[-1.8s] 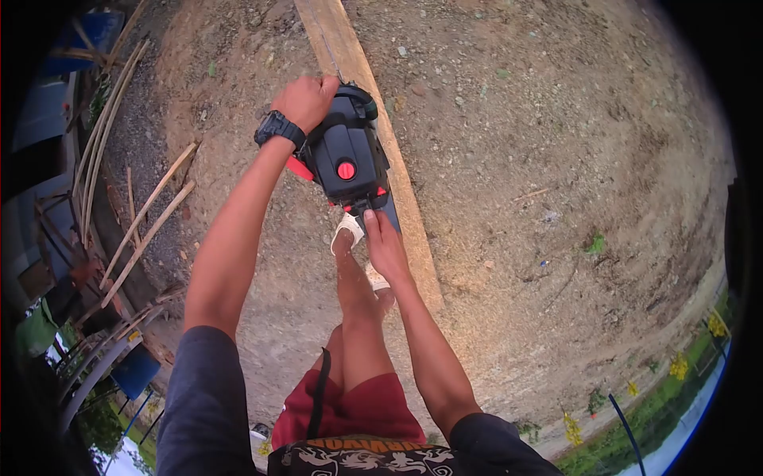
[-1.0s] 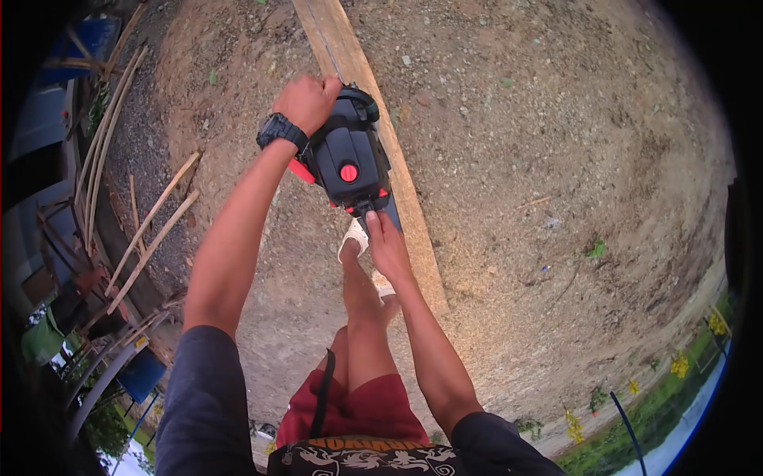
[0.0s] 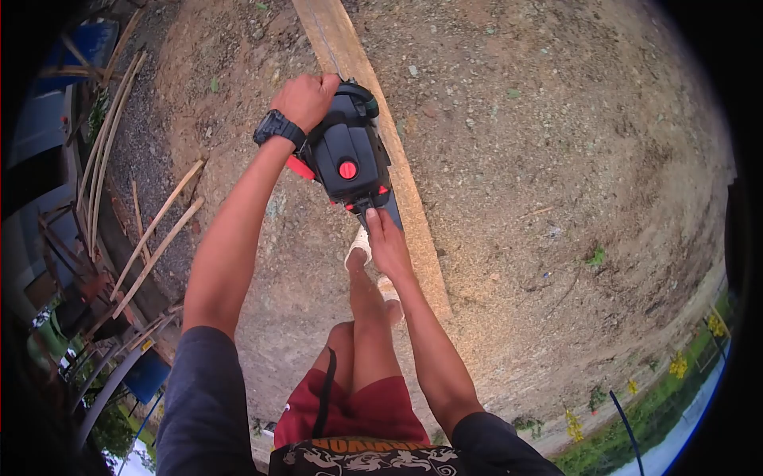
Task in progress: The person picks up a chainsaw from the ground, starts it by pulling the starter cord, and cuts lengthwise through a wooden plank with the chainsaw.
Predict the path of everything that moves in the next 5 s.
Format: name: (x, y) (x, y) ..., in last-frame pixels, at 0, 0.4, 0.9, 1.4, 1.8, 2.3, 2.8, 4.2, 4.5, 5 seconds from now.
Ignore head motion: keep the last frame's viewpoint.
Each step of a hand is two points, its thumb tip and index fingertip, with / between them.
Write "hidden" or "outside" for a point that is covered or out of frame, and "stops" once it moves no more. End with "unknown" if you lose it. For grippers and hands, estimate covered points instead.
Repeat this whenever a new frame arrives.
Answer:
black and red chainsaw: (345, 151) (341, 139) (337, 126) (334, 112) (327, 98) (316, 76) (310, 58) (294, 21) (289, 13) (287, 6)
left hand: (330, 76)/(317, 94) (325, 64)/(312, 84) (320, 49)/(306, 71) (317, 39)/(308, 58) (311, 26)/(299, 47) (301, 10)/(293, 31) outside/(287, 17) outside outside outside
right hand: (372, 211)/(371, 212) (369, 198)/(368, 203) (364, 185)/(365, 191) (362, 170)/(361, 178) (356, 155)/(357, 166) (344, 130)/(346, 142) (337, 109)/(340, 122) (315, 63)/(320, 80) (310, 52)/(316, 67) (309, 42)/(313, 62)

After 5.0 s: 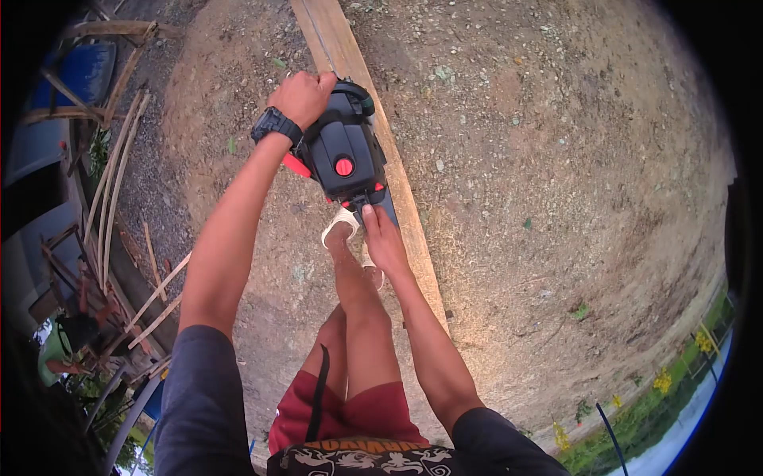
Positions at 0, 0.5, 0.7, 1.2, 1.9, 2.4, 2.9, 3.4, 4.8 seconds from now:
black and red chainsaw: (341, 149) (336, 133) (331, 121) (325, 104) (316, 76) (307, 61) (301, 48) (298, 41) (282, 2)
left hand: (324, 73)/(312, 89) (320, 59)/(306, 78) (315, 49)/(305, 67) (311, 35)/(301, 53) (306, 11)/(295, 30) outside/(286, 19) outside/(280, 10) outside/(279, 1) outside
right hand: (369, 207)/(367, 211) (364, 191)/(363, 195) (360, 179)/(360, 185) (353, 160)/(353, 167) (344, 131)/(345, 143) (335, 112)/(337, 126) (327, 95)/(331, 109) (322, 86)/(325, 102) (303, 39)/(308, 58)

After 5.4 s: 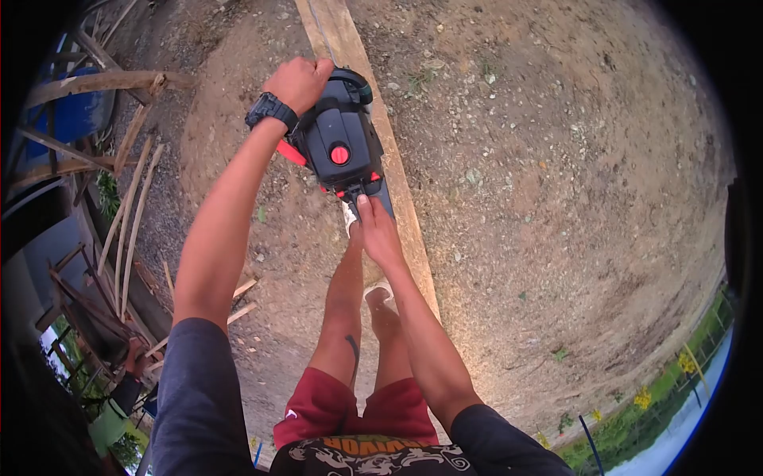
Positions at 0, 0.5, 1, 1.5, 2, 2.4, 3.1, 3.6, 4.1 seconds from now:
black and red chainsaw: (337, 137) (328, 114) (321, 94) (315, 77) (304, 50) (308, 69) (295, 30) (293, 28) (296, 43)
left hand: (325, 62)/(312, 79) (315, 41)/(304, 58) (307, 23)/(298, 41) (302, 11)/(293, 28) outside/(287, 2) outside/(289, 16) outside outside outside/(279, 2)
right hand: (364, 197)/(363, 200) (356, 175)/(356, 180) (348, 153)/(348, 163) (340, 132)/(342, 144) (329, 103)/(333, 123) (332, 124)/(339, 138) (319, 80)/(325, 100) (315, 77)/(322, 95) (321, 97)/(329, 113)

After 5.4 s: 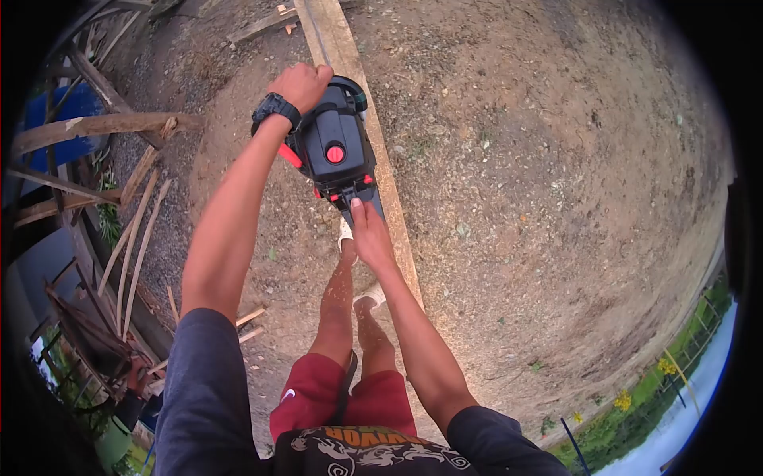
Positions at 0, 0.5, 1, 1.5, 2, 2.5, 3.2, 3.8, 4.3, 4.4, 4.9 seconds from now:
black and red chainsaw: (334, 138) (345, 166) (353, 191) (359, 213) (351, 187) (335, 128) (347, 179) (360, 216) (367, 242) (369, 247) (380, 277)
left hand: (316, 75)/(313, 77) (336, 95)/(323, 106) (340, 121)/(328, 129) (348, 146)/(333, 153) (342, 118)/(327, 128) (326, 63)/(312, 70) (338, 108)/(324, 121) (346, 150)/(336, 154) (357, 182)/(345, 181) (361, 190)/(347, 189) (376, 227)/(360, 226)
right hand: (358, 200)/(358, 204) (369, 225)/(366, 227) (377, 251)/(373, 248) (382, 268)/(377, 265) (375, 242)/(370, 240) (360, 190)/(359, 197) (371, 238)/(369, 237) (382, 272)/(379, 269) (388, 293)/(384, 287) (389, 297)/(385, 290) (398, 321)/(394, 313)

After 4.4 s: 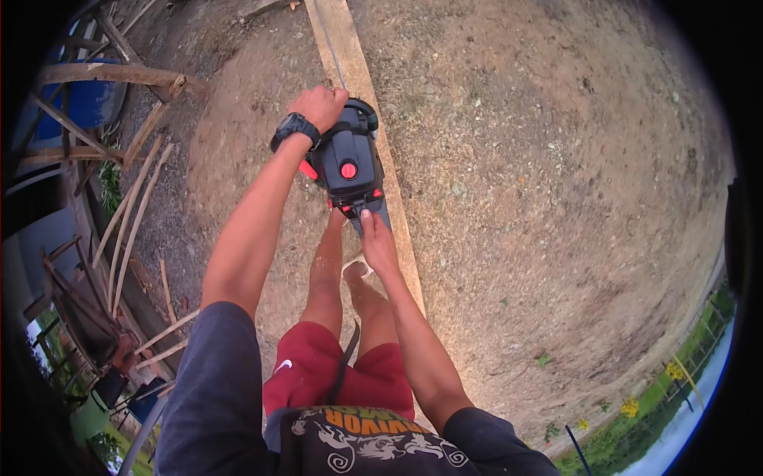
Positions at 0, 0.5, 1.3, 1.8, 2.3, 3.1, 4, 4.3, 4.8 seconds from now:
black and red chainsaw: (347, 156) (358, 193) (338, 122) (335, 108) (335, 112) (350, 159) (364, 218) (368, 235) (377, 262)
left hand: (339, 93)/(329, 102) (353, 131)/(340, 139) (332, 64)/(322, 71) (330, 56)/(325, 62) (330, 54)/(318, 63) (342, 98)/(332, 104) (356, 159)/(343, 161) (357, 175)/(348, 179) (372, 210)/(358, 210)
right hand: (367, 211)/(366, 214) (379, 247)/(376, 247) (358, 176)/(357, 180) (356, 161)/(356, 171) (356, 166)/(356, 178) (370, 215)/(368, 216) (383, 271)/(381, 269) (386, 283)/(383, 283) (392, 306)/(388, 300)

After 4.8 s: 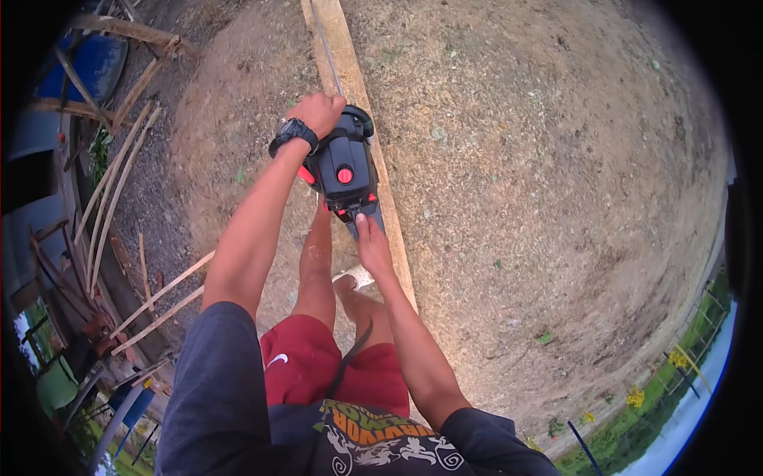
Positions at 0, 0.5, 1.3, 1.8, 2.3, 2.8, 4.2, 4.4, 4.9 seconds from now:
black and red chainsaw: (343, 162) (330, 118) (323, 88) (334, 120) (341, 152) (349, 184) (334, 123) (331, 118) (334, 126)
left hand: (337, 98)/(325, 110) (325, 59)/(315, 71) (320, 35)/(312, 45) (327, 60)/(317, 72) (335, 89)/(325, 101) (343, 121)/(331, 130) (328, 68)/(323, 69) (329, 64)/(321, 68) (329, 66)/(316, 75)
right hand: (362, 215)/(359, 219) (348, 170)/(348, 176) (341, 137)/(342, 150) (352, 174)/(351, 179) (362, 207)/(360, 215) (368, 239)/(367, 238) (356, 181)/(356, 189) (352, 174)/(352, 184) (354, 182)/(355, 193)

